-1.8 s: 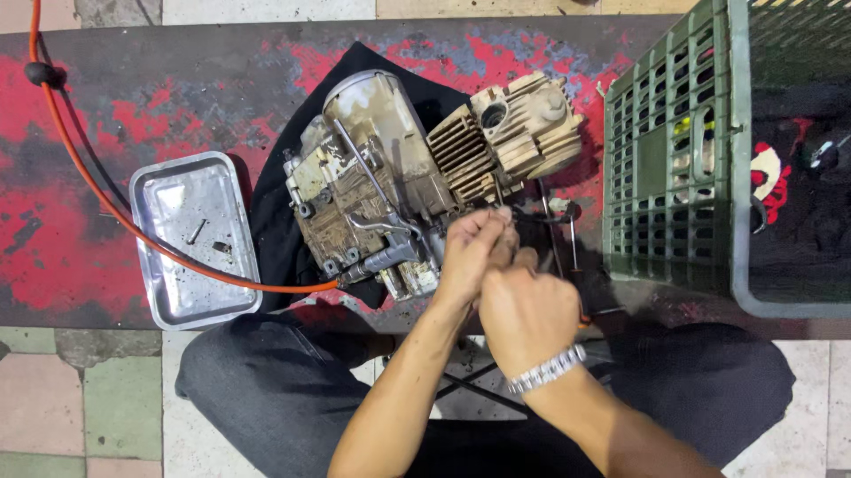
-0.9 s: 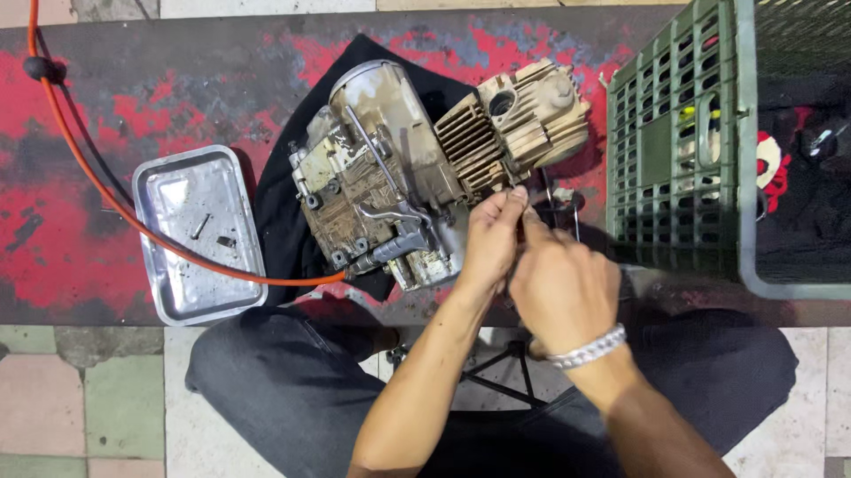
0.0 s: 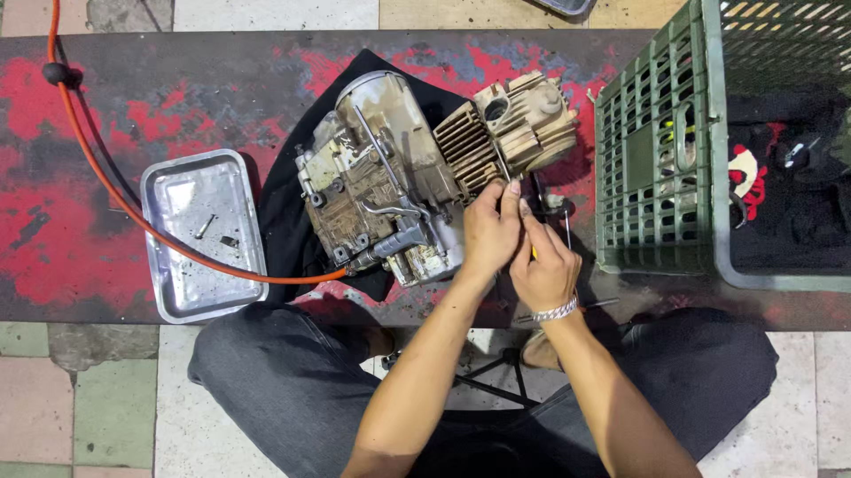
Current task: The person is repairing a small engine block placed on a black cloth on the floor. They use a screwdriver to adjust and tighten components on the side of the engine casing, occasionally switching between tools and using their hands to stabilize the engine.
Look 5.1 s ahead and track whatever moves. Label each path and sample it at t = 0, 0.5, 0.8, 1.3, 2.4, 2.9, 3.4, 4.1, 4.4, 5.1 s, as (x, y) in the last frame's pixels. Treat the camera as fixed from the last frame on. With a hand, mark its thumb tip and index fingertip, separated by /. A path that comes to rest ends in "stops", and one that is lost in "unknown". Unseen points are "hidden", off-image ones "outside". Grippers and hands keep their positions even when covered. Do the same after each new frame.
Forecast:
yellow-handled screwdriver: (521, 212) (532, 223) (560, 231) (591, 217) (518, 235) (522, 229) (519, 234) (519, 247) (504, 240) (493, 252)
left hand: (516, 182)/(511, 198) (524, 192)/(519, 215) (550, 200)/(548, 223) (585, 180)/(573, 203) (498, 203)/(512, 230) (503, 206)/(517, 230) (499, 205)/(514, 229) (501, 223)/(514, 252) (486, 212)/(501, 241) (467, 223)/(483, 248)
right hand: (528, 230)/(524, 211) (535, 241)/(531, 216) (568, 250)/(567, 224) (599, 231)/(597, 209) (522, 257)/(523, 228) (528, 242)/(522, 223) (530, 263)/(516, 230) (530, 272)/(530, 252) (511, 249)/(504, 227) (500, 268)/(496, 248)

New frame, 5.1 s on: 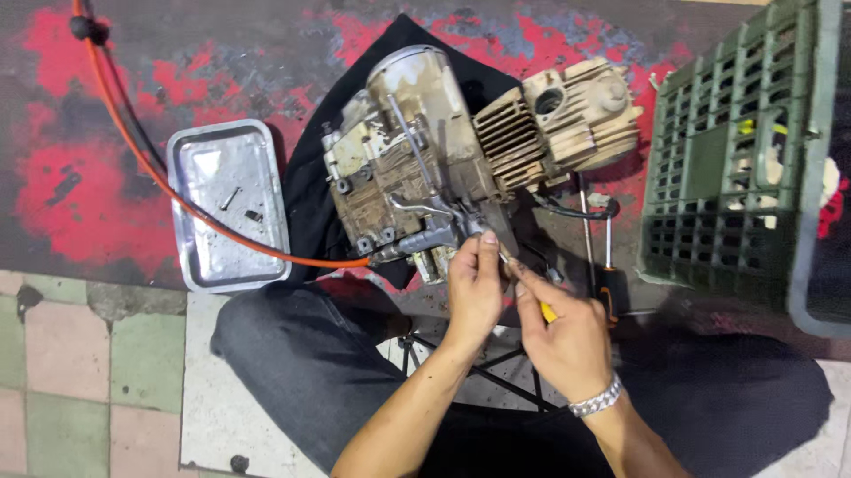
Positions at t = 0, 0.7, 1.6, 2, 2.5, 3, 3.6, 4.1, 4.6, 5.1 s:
yellow-handled screwdriver: (516, 270) (531, 298) (530, 339) (476, 328) (462, 312) (438, 280) (455, 306) (458, 303) (455, 294) (457, 296)
air blow gun with orange hose: (433, 235) (433, 235) (309, 146) (307, 205) stops
left hand: (490, 235)/(505, 262) (438, 277)/(429, 275) (322, 175)/(304, 150) (441, 300)/(442, 273) (439, 284)/(434, 259) (431, 263)/(424, 249) (443, 277)/(439, 286) (447, 259)/(444, 274) stops
right hand: (522, 290)/(520, 266) (543, 321)/(542, 292) (536, 359)/(538, 331) (482, 344)/(488, 322) (467, 330)/(470, 301) (417, 303)/(431, 277) (450, 318)/(448, 325) (467, 316)/(456, 335) (459, 307)/(457, 310) (458, 313)/(459, 320)

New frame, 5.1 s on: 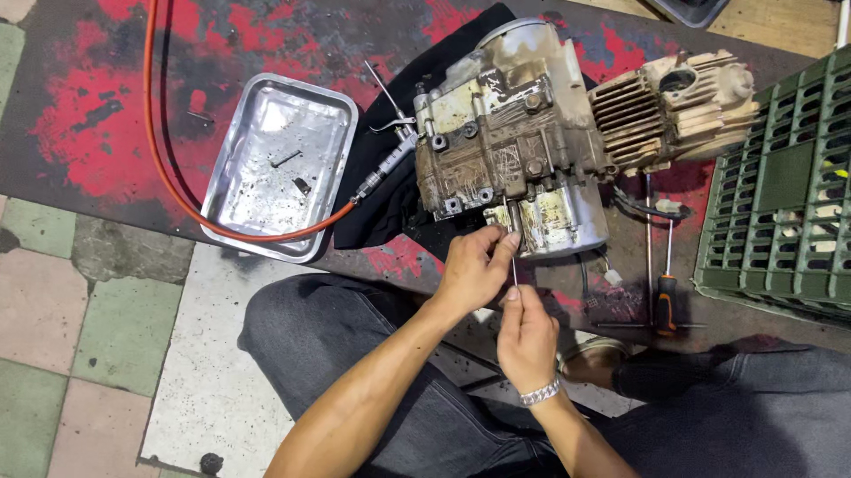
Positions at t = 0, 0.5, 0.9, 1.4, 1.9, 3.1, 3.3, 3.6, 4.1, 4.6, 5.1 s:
left hand: (515, 235)/(503, 252) (514, 229)/(500, 247) (514, 231)/(501, 249) (523, 227)/(510, 247) (524, 237)/(509, 253) (519, 234)/(509, 250) (501, 228)/(493, 249) (492, 232)/(487, 254) (492, 229)/(483, 255) (500, 240)/(495, 264) (486, 232)/(486, 260)
right hand: (513, 292)/(508, 303) (527, 273)/(523, 296) (533, 282)/(531, 307) (534, 284)/(525, 304) (521, 285)/(518, 299) (527, 284)/(524, 306) (518, 288)/(512, 276) (513, 292)/(515, 272) (515, 284)/(516, 265) (533, 290)/(532, 273) (509, 288)/(505, 270)

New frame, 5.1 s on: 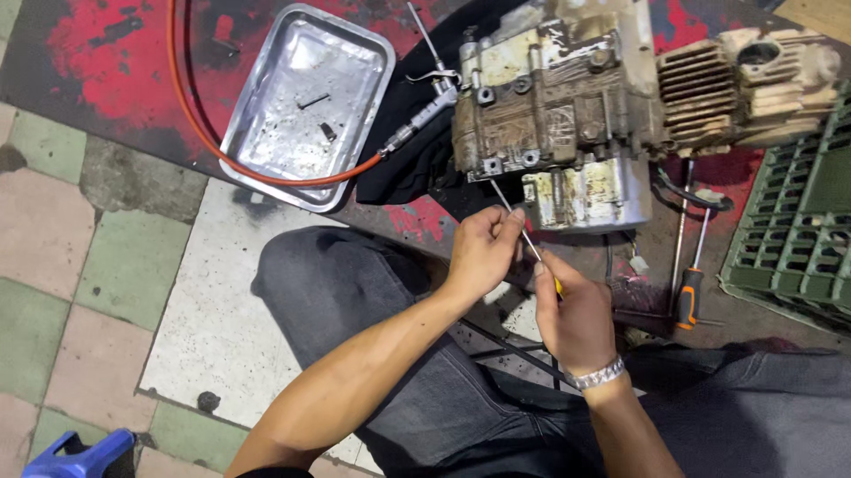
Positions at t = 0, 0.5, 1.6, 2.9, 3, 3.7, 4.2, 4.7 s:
yellow-handled screwdriver: (535, 250) (523, 241) (499, 238) (503, 241) (502, 239) (498, 237) (494, 230) (581, 175)
left hand: (519, 211)/(515, 240) (512, 201)/(504, 226) (496, 196)/(492, 216) (498, 199)/(492, 223) (496, 197)/(492, 220) (492, 193)/(490, 219) (489, 176)/(487, 204) (550, 157)/(562, 182)
right hand: (540, 270)/(536, 251) (523, 260)/(525, 244) (492, 249)/(482, 248) (501, 262)/(503, 230) (498, 257)/(501, 227) (494, 257)/(498, 226) (490, 245)/(494, 209) (581, 183)/(586, 168)

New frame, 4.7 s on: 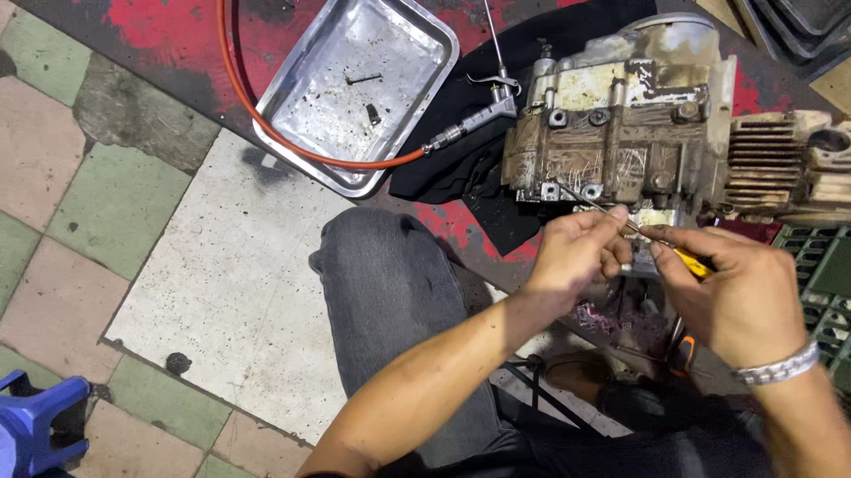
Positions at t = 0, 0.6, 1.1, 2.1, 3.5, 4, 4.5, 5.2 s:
yellow-handled screwdriver: (649, 238) (591, 228) (595, 240) (584, 234) (531, 260) (530, 249) stops
left hand: (617, 211)/(621, 237) (568, 197)/(586, 237) (582, 211)/(590, 249) (573, 202)/(580, 244) (532, 207)/(536, 234) (534, 205)/(537, 226) (532, 202)/(533, 228) (537, 191)/(538, 215)
right hand: (655, 248)/(660, 234) (597, 247)/(588, 231) (601, 255)/(600, 233) (592, 249)/(591, 230) (519, 295)/(522, 271) (511, 285)/(516, 265) (516, 278)/(518, 256) (512, 258)/(516, 239)

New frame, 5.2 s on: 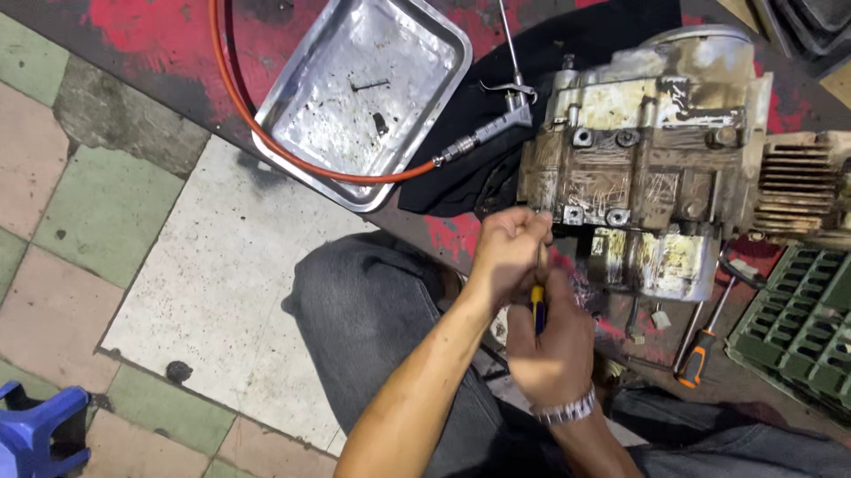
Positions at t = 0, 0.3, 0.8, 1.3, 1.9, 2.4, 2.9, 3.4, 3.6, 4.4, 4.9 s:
yellow-handled screwdriver: (541, 268) (533, 261) (536, 253) (540, 263) (546, 258) (570, 242) (574, 236) (583, 255) (612, 244) (611, 223) (627, 243)
left hand: (546, 205)/(546, 230) (539, 203)/(540, 228) (543, 198)/(542, 222) (550, 198)/(551, 224) (553, 195)/(552, 223) (575, 178)/(569, 206) (576, 171)/(573, 201) (586, 189)/(584, 218) (600, 187)/(600, 215) (591, 180)/(593, 210) (611, 200)/(600, 233)
right hand: (522, 290)/(527, 268) (519, 284)/(524, 271) (515, 275)/(523, 263) (521, 282)/(527, 273) (530, 283)/(535, 272) (555, 274)/(551, 262) (556, 268)/(558, 254) (574, 294)/(572, 273) (611, 287)/(619, 252) (628, 246)/(630, 220) (637, 271)/(640, 244)

